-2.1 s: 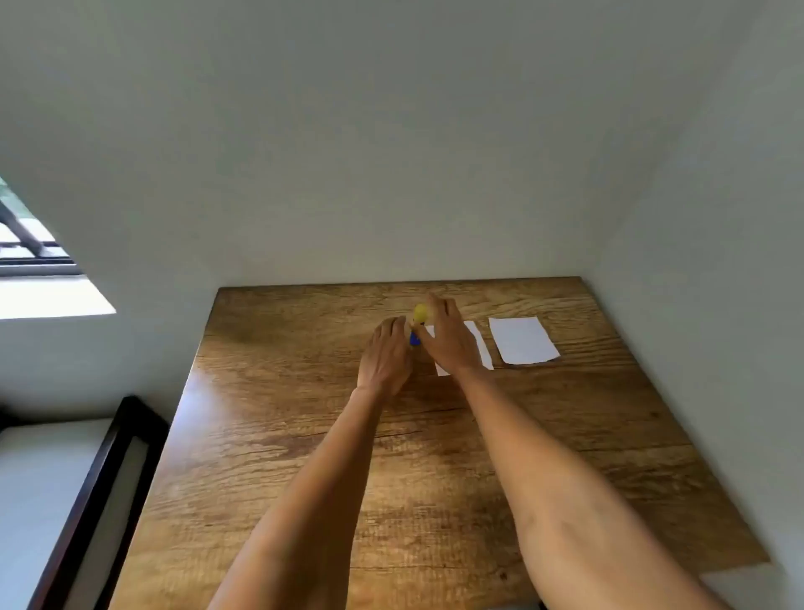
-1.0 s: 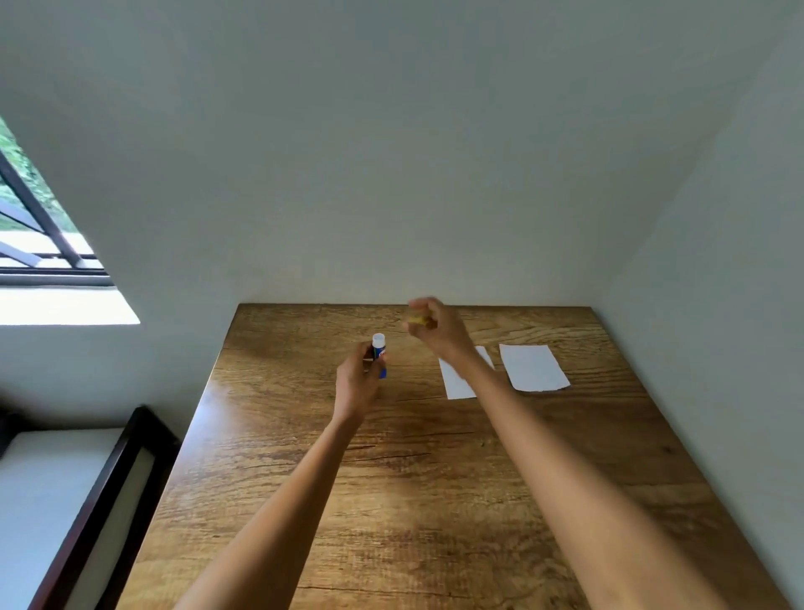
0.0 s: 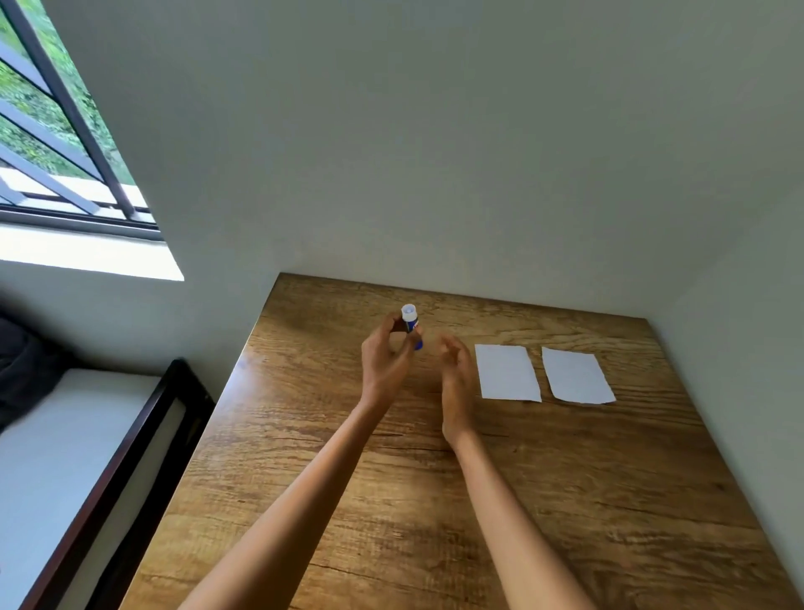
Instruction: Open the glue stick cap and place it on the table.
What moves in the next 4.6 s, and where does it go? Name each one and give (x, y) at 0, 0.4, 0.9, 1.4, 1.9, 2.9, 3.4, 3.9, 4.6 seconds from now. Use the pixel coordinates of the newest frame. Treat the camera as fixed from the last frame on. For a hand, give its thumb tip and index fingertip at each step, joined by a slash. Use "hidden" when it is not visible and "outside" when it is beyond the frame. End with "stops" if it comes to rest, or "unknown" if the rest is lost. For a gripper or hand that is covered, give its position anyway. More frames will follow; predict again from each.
blue glue stick: (412, 327) (468, 297) (484, 297) (495, 303) (495, 307) (483, 302) (476, 300) (465, 305) (464, 306)
left hand: (417, 329)/(411, 324) (474, 298)/(470, 297) (486, 296)/(486, 289) (490, 309)/(498, 292) (492, 310)/(497, 306) (475, 308)/(481, 305) (477, 304)/(487, 293) (465, 306)/(474, 297) (464, 310)/(470, 299)
right hand: (435, 345)/(438, 331) (468, 321)/(448, 306) (489, 311)/(466, 295) (495, 305)/(477, 313) (493, 314)/(468, 301) (483, 309)/(467, 318) (485, 310)/(459, 306) (474, 320)/(451, 310) (470, 309)/(443, 302)

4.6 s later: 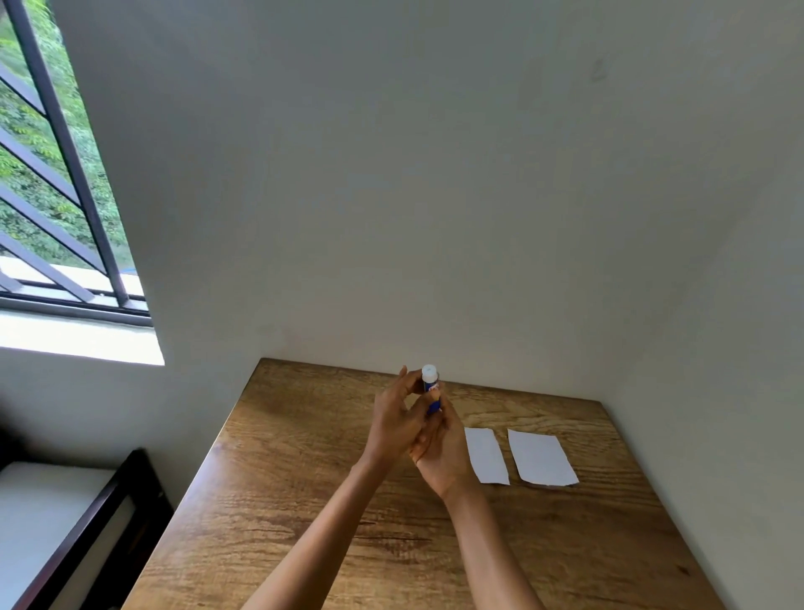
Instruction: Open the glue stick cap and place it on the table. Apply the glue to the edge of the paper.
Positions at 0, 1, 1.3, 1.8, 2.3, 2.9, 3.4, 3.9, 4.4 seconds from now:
blue glue stick: (431, 389) (424, 381) (417, 377) (417, 381) (417, 392) (403, 387) (402, 395) stops
white paper square: (484, 455) (484, 455) (484, 455) (484, 455) (484, 455) (484, 455) (484, 455) (484, 455) (467, 462)
left hand: (431, 392)/(436, 382) (427, 374)/(430, 377) (420, 374)/(427, 374) (421, 379)/(425, 379) (421, 394)/(427, 391) (387, 383)/(405, 379) (380, 385)/(379, 379) (449, 457)/(438, 442) (451, 466)/(437, 453)
right hand: (436, 391)/(413, 386) (430, 391)/(416, 414) (429, 389)/(416, 413) (427, 388)/(406, 412) (424, 405)/(410, 402) (395, 393)/(399, 389) (397, 407)/(408, 389) (478, 456)/(498, 447) (489, 470)/(503, 463)

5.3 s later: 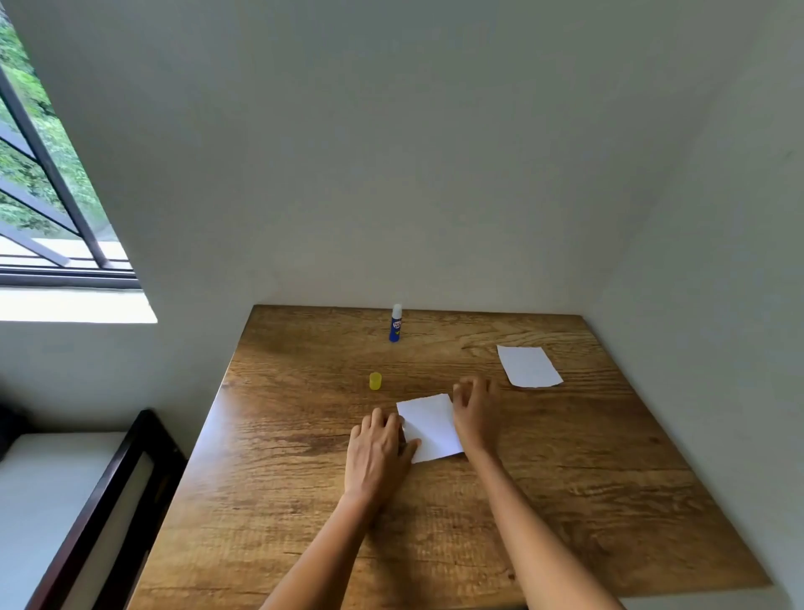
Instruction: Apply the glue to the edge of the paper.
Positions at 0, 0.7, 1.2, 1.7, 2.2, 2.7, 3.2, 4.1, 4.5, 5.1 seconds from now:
blue glue stick: (396, 323) (409, 320) (454, 387) (418, 410) (407, 411) (414, 410) (458, 411) (453, 403) (447, 405) (472, 447)
white paper square: (430, 428) (434, 458) (434, 458) (434, 458) (434, 458) (434, 458) (434, 458) (444, 457) stops
left hand: (415, 438)/(399, 424) (413, 428)/(403, 422) (411, 468)/(405, 441) (413, 480)/(401, 454) (412, 479)/(400, 452) (413, 476)/(400, 450) (416, 477)/(401, 446) (439, 453)/(438, 435) (443, 460)/(436, 439) (440, 463)/(433, 441)
right hand: (457, 387)/(461, 385) (403, 328)/(404, 328) (458, 379)/(459, 383) (408, 404)/(421, 398) (395, 406)/(407, 401) (403, 406)/(416, 401) (448, 405)/(460, 392) (442, 397)/(452, 387) (436, 400)/(444, 391) (459, 444)/(470, 431)

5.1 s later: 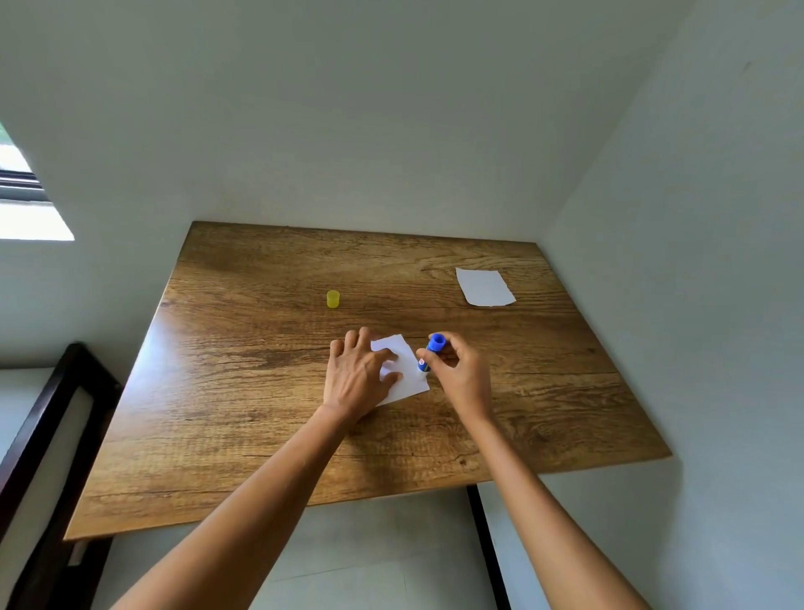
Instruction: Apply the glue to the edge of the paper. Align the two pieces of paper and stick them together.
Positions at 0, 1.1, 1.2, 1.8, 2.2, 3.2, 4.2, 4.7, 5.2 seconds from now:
blue glue stick: (430, 353) (450, 323) (448, 319) (427, 308) (440, 327) (469, 329) (470, 316) (416, 264) (395, 258)
white paper square: (401, 369) (402, 353) (404, 354) (413, 356) (418, 357) (418, 357) (422, 361) (411, 371) (411, 371)
left hand: (398, 373)/(392, 354) (418, 363)/(410, 339) (417, 360)/(410, 337) (415, 360)/(411, 337) (417, 361)/(412, 333) (421, 373)/(423, 342) (431, 365)/(420, 342) (400, 264)/(416, 265) (377, 250)/(400, 252)
right hand: (417, 351)/(429, 340) (446, 313)/(455, 310) (441, 310)/(451, 306) (416, 303)/(426, 297) (428, 323)/(437, 317) (467, 319)/(474, 318) (472, 306)/(478, 313) (399, 277)/(402, 271) (391, 268)/(392, 264)

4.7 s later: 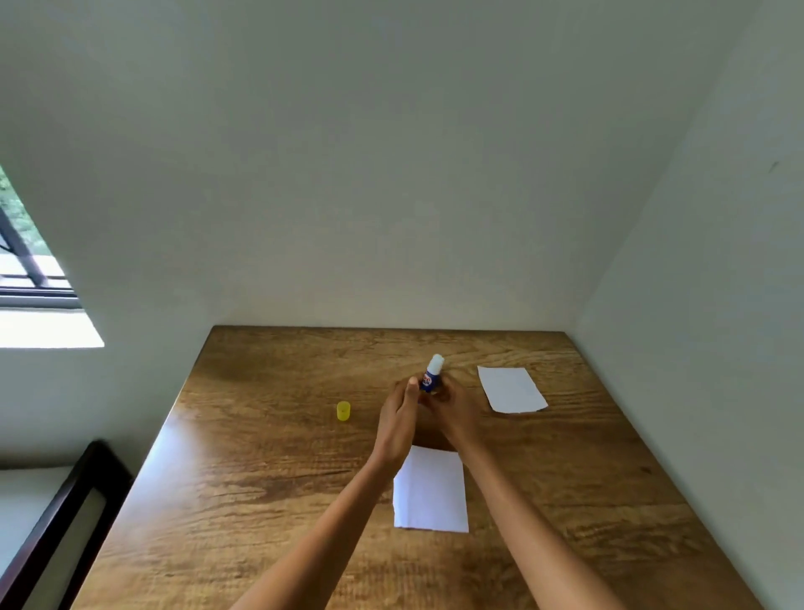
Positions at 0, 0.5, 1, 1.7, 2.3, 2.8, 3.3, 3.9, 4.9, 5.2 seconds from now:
blue glue stick: (432, 374) (411, 361) stops
white paper square: (430, 491) (430, 491) (430, 491) (430, 491) (430, 491) (439, 496) (454, 514) (387, 558) stops
white paper square: (511, 390) (511, 390) (508, 384) (513, 382) (472, 451) (509, 444) (498, 438) (448, 453) (432, 457) (433, 458)
left hand: (413, 379)/(431, 378) (390, 359)/(416, 359) (451, 382)/(460, 382) (478, 396)/(471, 387) (432, 443)/(436, 445) (449, 488)/(441, 422) (439, 467)/(425, 443) (401, 455)/(375, 433) (401, 511)/(387, 465) (402, 511)/(386, 467)
right hand: (415, 387)/(418, 380) (407, 373)/(409, 367) (502, 385)/(511, 374) (536, 403)/(536, 406) (496, 448)/(495, 450) (540, 453)/(536, 452) (525, 451)/(522, 449) (478, 467)/(473, 463) (456, 474)/(460, 478) (456, 476)/(460, 477)

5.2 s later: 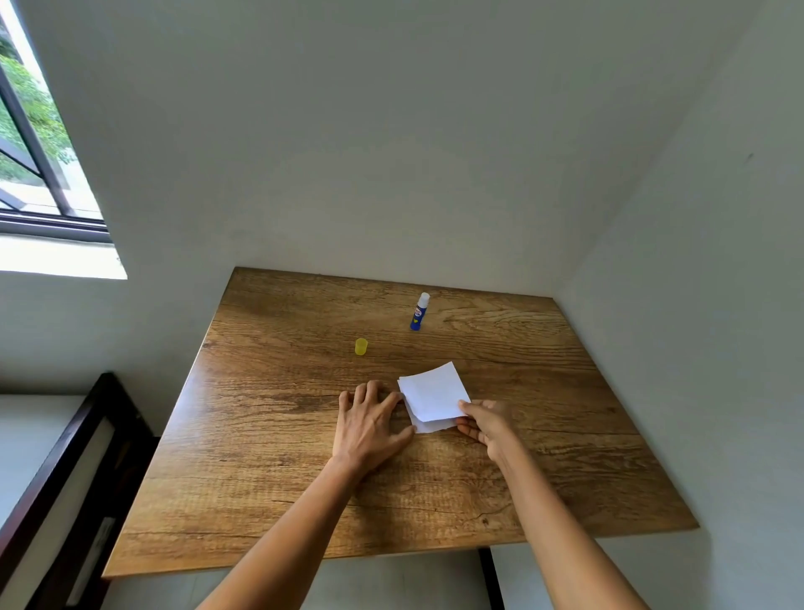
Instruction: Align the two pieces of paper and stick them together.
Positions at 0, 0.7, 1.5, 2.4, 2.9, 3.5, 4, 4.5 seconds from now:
white paper square: (435, 392) (431, 397) (428, 398) (458, 402) (431, 380) (437, 394) (430, 387) (436, 387)
left hand: (414, 424)/(400, 391) (415, 424)/(395, 385) (414, 423)/(399, 382) (406, 356)/(405, 363) (403, 363)/(402, 367) (405, 384)/(403, 389) (396, 382)/(397, 385) (394, 386)/(397, 382)
right hand: (458, 403)/(459, 405) (457, 405)/(457, 407) (456, 404)/(456, 405) (455, 359)/(451, 349) (449, 351)/(450, 346) (455, 373)/(456, 375) (449, 383)/(452, 382) (461, 392)/(462, 393)

